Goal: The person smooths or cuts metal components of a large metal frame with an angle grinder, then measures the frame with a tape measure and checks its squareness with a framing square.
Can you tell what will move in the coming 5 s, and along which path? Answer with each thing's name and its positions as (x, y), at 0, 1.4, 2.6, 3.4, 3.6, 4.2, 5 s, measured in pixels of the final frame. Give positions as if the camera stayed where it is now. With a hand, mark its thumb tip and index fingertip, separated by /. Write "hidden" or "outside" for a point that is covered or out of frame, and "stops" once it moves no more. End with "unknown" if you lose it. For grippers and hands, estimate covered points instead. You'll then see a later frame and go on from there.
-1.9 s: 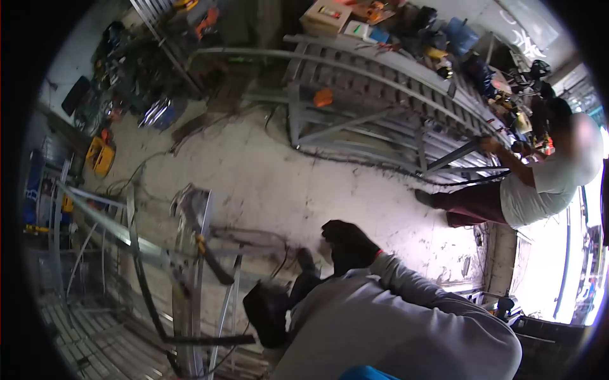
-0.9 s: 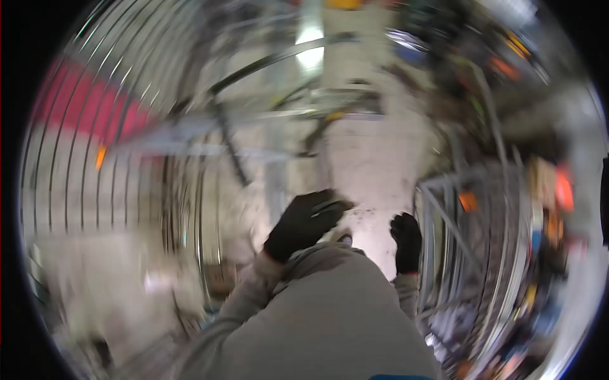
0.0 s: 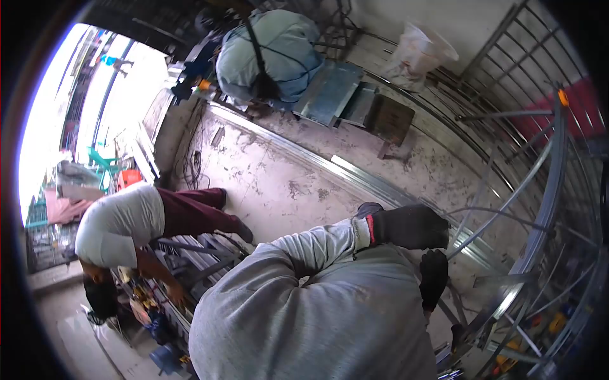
yellow corded angle grinder: (203, 85) (203, 85) (196, 83) (193, 99) (193, 126) (145, 144) (196, 129)
left hand: (443, 244)/(440, 241) (210, 168)/(222, 168) (199, 83)/(199, 94) (193, 94)/(193, 96) (186, 118)/(186, 118) (149, 140)/(148, 141) (178, 123)/(179, 123)
right hand: (432, 260)/(432, 252) (293, 145)/(295, 149) (242, 125)/(243, 128) (224, 104)/(225, 116) (201, 117)/(204, 124) (152, 128)/(151, 128) (216, 132)/(217, 132)

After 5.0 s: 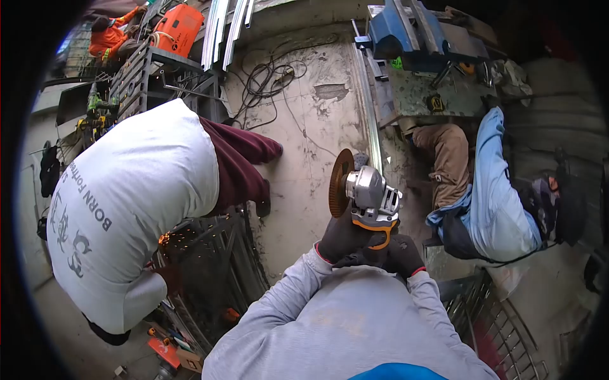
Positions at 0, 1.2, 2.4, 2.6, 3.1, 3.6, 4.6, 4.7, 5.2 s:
yellow corded angle grinder: (373, 211) outside outside outside outside outside outside outside outside
left hand: (383, 236)/(374, 198) outside outside outside outside outside outside/(473, 377) (467, 374)/(473, 371) (466, 375)/(470, 373)
right hand: (384, 250)/(384, 246) outside outside outside outside outside outside outside outside

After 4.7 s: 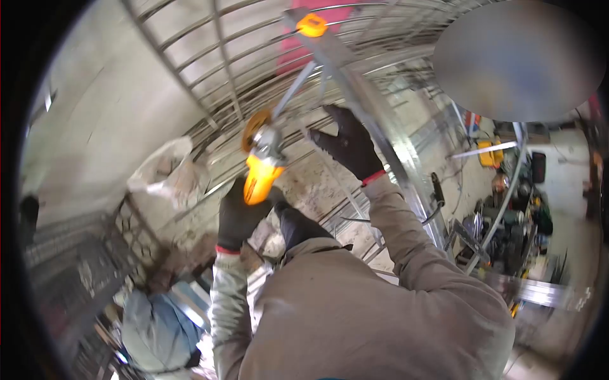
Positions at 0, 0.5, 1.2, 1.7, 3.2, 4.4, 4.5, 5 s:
yellow corded angle grinder: (261, 173) (260, 170) (254, 168) (258, 172) (277, 162) (209, 183) (207, 185) (211, 189)
large steel tube frame: (407, 161) (419, 172) (426, 192) (421, 191) (404, 189) (362, 110) (363, 123) (399, 184)
left hand: (265, 203)/(253, 188) (269, 202)/(261, 189) (259, 193)/(255, 188) (264, 195)/(260, 189) (279, 190)/(273, 178) (236, 213)/(218, 201) (232, 214)/(214, 202) (226, 218)/(216, 200)
right hand: (316, 135)/(327, 110) (382, 144)/(403, 131) (390, 151)/(405, 145) (385, 151)/(403, 144) (389, 161)/(399, 154) (298, 85)/(301, 68) (318, 79)/(330, 61) (349, 140)/(370, 129)

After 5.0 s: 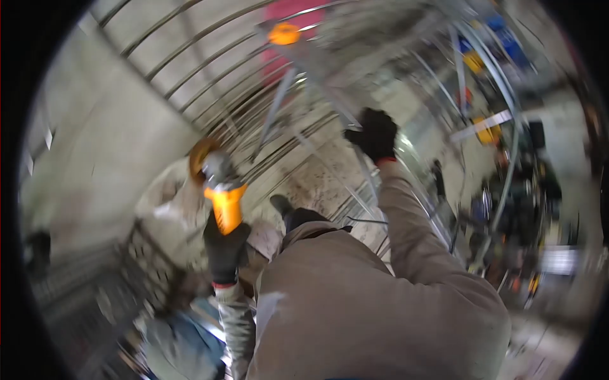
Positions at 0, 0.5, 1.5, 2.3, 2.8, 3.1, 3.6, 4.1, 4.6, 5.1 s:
yellow corded angle grinder: (225, 199) (231, 198) (250, 182) (261, 165) (256, 167) (275, 167) (283, 170) (260, 190) (232, 339) outside
large steel tube frame: (400, 166) (412, 182) (415, 184) (408, 180) (473, 246) stops
left hand: (244, 226)/(231, 210) (243, 226)/(235, 215) (258, 208)/(253, 198) (267, 194)/(261, 185) (266, 192)/(261, 182) (281, 192)/(269, 180) (281, 190)/(271, 172) (271, 218)/(253, 214) (290, 345)/(254, 348) (309, 376)/(283, 370)
right hand: (346, 133)/(364, 119) (365, 128)/(370, 119) (363, 134)/(368, 126) (354, 141)/(368, 126) (282, 169)/(293, 145) (293, 155)/(279, 157) (299, 176)/(289, 152) (274, 203)/(258, 191) (225, 334)/(211, 340) outside

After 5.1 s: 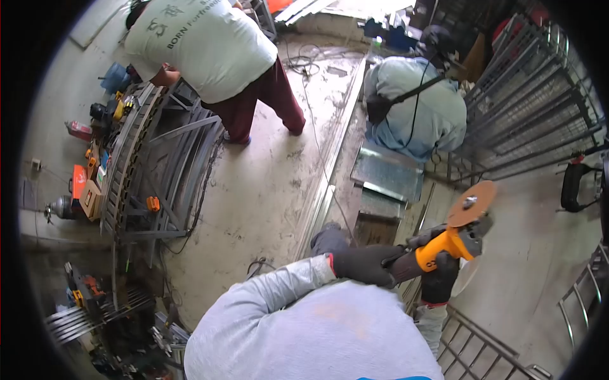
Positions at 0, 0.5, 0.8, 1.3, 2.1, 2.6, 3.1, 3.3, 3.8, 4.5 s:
yellow corded angle grinder: (440, 251) (374, 248) (337, 283) (312, 298) (337, 306) (339, 305) (335, 317) (332, 320) (320, 316) (333, 344)
left hand: (393, 284)/(404, 264) (392, 307)/(392, 287) (367, 299)/(368, 294) (347, 310)/(343, 298) (378, 314)/(371, 303) (375, 310)/(368, 295) (373, 317)/(364, 300) (370, 317)/(360, 302) (353, 312)/(347, 308) (364, 338)/(347, 330)
right hand: (437, 255)/(435, 231) (376, 261)/(366, 258) (343, 306)/(336, 298) (366, 259)/(356, 262) (383, 262)/(384, 257) (385, 259)/(387, 257) (380, 261)/(380, 258) (373, 258)/(368, 254) (354, 302)/(334, 287) (353, 347)/(337, 348)

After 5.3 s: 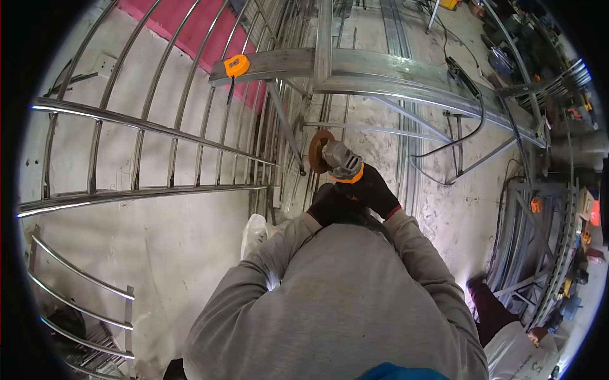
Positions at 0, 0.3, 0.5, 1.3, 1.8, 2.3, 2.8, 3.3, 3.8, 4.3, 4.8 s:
yellow corded angle grinder: (346, 171) (352, 171) (364, 166) (377, 152) (363, 135) (350, 124) (332, 114) (356, 127) (361, 140) (355, 152) (323, 155)
left hand: (361, 198)/(364, 191) (360, 204)/(366, 192) (346, 203)/(345, 196) (384, 162)/(387, 161) (375, 158)/(379, 156) (367, 157)/(372, 154) (358, 156)/(364, 151) (359, 156)/(366, 149) (356, 164)/(366, 157) (349, 189)/(352, 182) (335, 180)/(333, 168)
right hand: (338, 188)/(339, 171) (344, 176)/(345, 166) (359, 178)/(368, 165) (385, 263)/(387, 261) (383, 256)/(382, 256) (373, 251)/(375, 249) (369, 245)/(372, 244) (393, 248)/(393, 249) (379, 207)/(397, 195) (340, 166)/(344, 149) (314, 163)/(315, 154)

